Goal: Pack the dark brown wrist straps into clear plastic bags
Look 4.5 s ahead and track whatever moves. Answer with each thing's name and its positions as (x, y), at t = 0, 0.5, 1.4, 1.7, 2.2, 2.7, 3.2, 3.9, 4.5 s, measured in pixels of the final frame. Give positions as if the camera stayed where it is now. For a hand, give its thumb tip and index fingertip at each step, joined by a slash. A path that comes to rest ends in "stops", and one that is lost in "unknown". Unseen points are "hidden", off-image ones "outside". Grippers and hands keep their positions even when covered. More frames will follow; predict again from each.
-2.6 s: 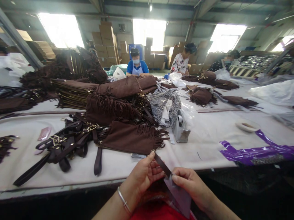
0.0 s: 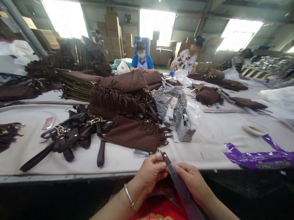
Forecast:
narrow clear plastic bag: (183, 193) (182, 192) (181, 190) (183, 189) (181, 187) (180, 187) (178, 185) stops
left hand: (169, 165)/(166, 160) (167, 165)/(166, 168) (159, 160)/(160, 161) (143, 185)/(139, 194) (159, 148)/(163, 157) (160, 152)/(161, 153) (162, 153)/(163, 153) (157, 156)/(161, 155) (162, 158)/(162, 154)
right hand: (175, 166)/(174, 176) (174, 165)/(173, 175) (174, 165)/(174, 174) (175, 164)/(179, 175) (174, 164)/(176, 175) (174, 165)/(177, 176) (169, 155)/(167, 164) stops

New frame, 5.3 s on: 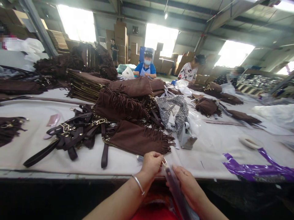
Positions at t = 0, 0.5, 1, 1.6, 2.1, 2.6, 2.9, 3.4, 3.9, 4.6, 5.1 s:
narrow clear plastic bag: (176, 190) (177, 192) (177, 191) (174, 185) (172, 186) (175, 184) (175, 184) (176, 184) (176, 188) (175, 183) (174, 188)
left hand: (164, 157)/(164, 160) (162, 155)/(163, 156) (161, 154)/(161, 155) (159, 154)/(161, 158) (157, 150)/(158, 153) (162, 150)/(162, 151) (160, 146)/(161, 147) (160, 148)/(160, 149) (171, 156)/(174, 166) (172, 154)/(172, 156) (164, 150)/(170, 159)
right hand: (172, 165)/(169, 173) (170, 172)/(168, 181) (169, 163)/(166, 171) (165, 158)/(164, 165) (166, 173)/(166, 182) (175, 188)/(172, 193) (177, 181)/(173, 189) (176, 186)/(174, 194) (172, 177)/(170, 184) (170, 169)/(170, 175) (169, 175)/(170, 186)

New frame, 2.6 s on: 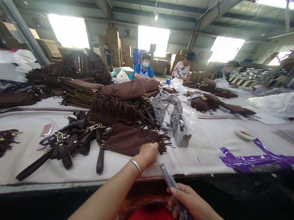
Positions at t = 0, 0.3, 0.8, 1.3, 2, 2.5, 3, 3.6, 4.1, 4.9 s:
dark brown wrist strap with gold clasp: (172, 185) (171, 186) (172, 185) (171, 188) (171, 184) (170, 189) (173, 191) (171, 194) (171, 197) (167, 196)
narrow clear plastic bag: (171, 183) (170, 183) (172, 183) (171, 188) (170, 183) (169, 187) (172, 190) (170, 192) (171, 195) (167, 194)
left hand: (158, 151)/(158, 151) (155, 147)/(156, 148) (154, 148)/(155, 150) (165, 155)/(169, 165) (167, 154)/(167, 156) (158, 150)/(165, 159) (157, 153)/(163, 157) (161, 156)/(165, 159) (164, 160)/(166, 164) (164, 170)/(168, 175)
right hand: (170, 187)/(168, 193) (171, 181)/(169, 188) (171, 185)/(170, 193) (166, 177)/(165, 184) (165, 169)/(165, 174) (163, 175)/(165, 185) (170, 185)/(171, 197) (167, 187)/(168, 199) (167, 186)/(166, 197) (163, 183)/(162, 203)

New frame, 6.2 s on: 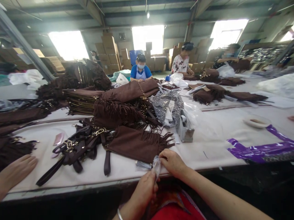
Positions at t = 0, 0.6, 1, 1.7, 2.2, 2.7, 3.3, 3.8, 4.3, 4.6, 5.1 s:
dark brown wrist strap with gold clasp: (155, 175) (158, 176) (158, 173) (154, 173) (155, 179) (154, 183) (156, 173) (156, 174) (155, 174) (155, 177) (151, 179)
narrow clear plastic bag: (156, 169) (158, 173) (158, 169) (155, 169) (155, 176) (155, 180) (157, 170) (156, 170) (156, 170) (156, 172) (153, 174)
piece of clear tape: hidden hidden hidden hidden hidden hidden hidden (189, 124) (189, 141) (162, 174) (152, 175)
left hand: (154, 168)/(159, 180) (158, 179)/(161, 183) (157, 173)/(160, 181) (157, 171)/(158, 176) (159, 173)/(161, 184) (157, 176)/(160, 182) (158, 173)/(158, 184) unknown
right hand: (162, 158)/(159, 160) (159, 159)/(158, 159) (162, 154)/(162, 157) (158, 170)/(158, 172) (157, 171)/(156, 173) (158, 173)/(157, 174) (198, 121)/(195, 123) (192, 126)/(192, 130) (191, 140)/(192, 142) (167, 174)/(170, 180) (154, 176)/(159, 184)

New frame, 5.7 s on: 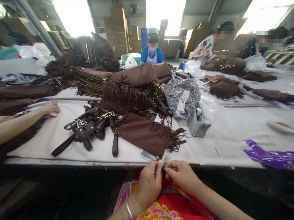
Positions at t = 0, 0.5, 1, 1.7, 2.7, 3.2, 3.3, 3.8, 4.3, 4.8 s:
dark brown wrist strap with gold clasp: (159, 169) (160, 180) (163, 180) (161, 184) (162, 181) (165, 176) (166, 176) (163, 175) (162, 172) (162, 178)
narrow clear plastic bag: (161, 164) (163, 173) (164, 174) (163, 178) (164, 174) (167, 170) (167, 170) (163, 167) (163, 166) (164, 172)
piece of clear tape: (162, 164) (164, 171) (165, 172) (164, 173) (164, 173) (166, 173) (166, 174) (162, 171) (162, 170) (163, 175)
left hand: (161, 167)/(163, 168) (166, 173)/(167, 174) (165, 169)/(165, 180) (163, 169)/(167, 175) (160, 169)/(161, 175) (164, 185)/(164, 186) (163, 186)/(165, 185) (161, 180)/(163, 184) (165, 182)/(166, 185) (165, 183)/(164, 188)
right hand: (165, 170)/(165, 175) (167, 175)/(166, 175) (162, 174)/(167, 182) (165, 175)/(166, 181) (163, 177)/(166, 184) (166, 180)/(168, 188) (167, 176)/(168, 188) (160, 172)/(165, 179) (161, 170)/(167, 178) (165, 168)/(165, 182)

